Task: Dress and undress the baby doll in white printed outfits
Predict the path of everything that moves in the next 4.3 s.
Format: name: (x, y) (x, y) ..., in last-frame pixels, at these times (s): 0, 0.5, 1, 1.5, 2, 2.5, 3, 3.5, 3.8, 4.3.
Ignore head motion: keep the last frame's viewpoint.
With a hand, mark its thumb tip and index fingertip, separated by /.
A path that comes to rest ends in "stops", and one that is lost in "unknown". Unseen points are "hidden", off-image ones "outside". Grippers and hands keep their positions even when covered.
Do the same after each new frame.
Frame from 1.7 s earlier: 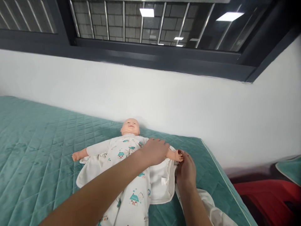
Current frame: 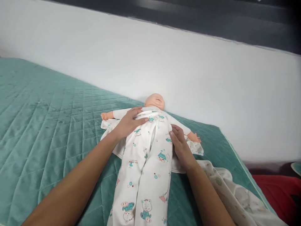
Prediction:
white printed baby pants: (145, 166) (145, 173) (145, 175) (141, 183) (142, 189) (138, 199) (143, 182) (139, 194) (136, 207) (136, 219)
left hand: (148, 118)/(147, 116) (145, 126)/(148, 126) (145, 125)/(146, 125) (141, 129)/(136, 130) (135, 155)/(129, 146) (133, 153)/(130, 146) (141, 139)/(138, 137) (134, 177)/(129, 174) (132, 176)/(130, 165) outside/(126, 193)
right hand: (170, 131)/(170, 125) (164, 136)/(168, 124) (162, 137)/(168, 131) (163, 139)/(168, 144) (165, 143)/(167, 146) (160, 184)/(166, 193) (159, 159)/(168, 155) (159, 163)/(163, 164) outside/(155, 217) outside/(152, 203)

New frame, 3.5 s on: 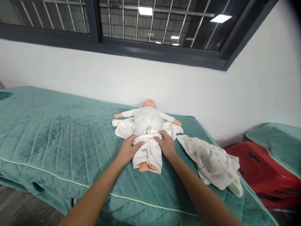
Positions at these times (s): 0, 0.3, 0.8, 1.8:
white printed baby pants: (147, 151) (146, 154) (148, 157) outside
left hand: (143, 142)/(139, 144) (142, 142)/(139, 139) (145, 180)/(140, 150) outside/(110, 190)
right hand: (155, 136)/(158, 137) (154, 160)/(157, 159) (154, 161)/(155, 152) (174, 215)/(191, 210)

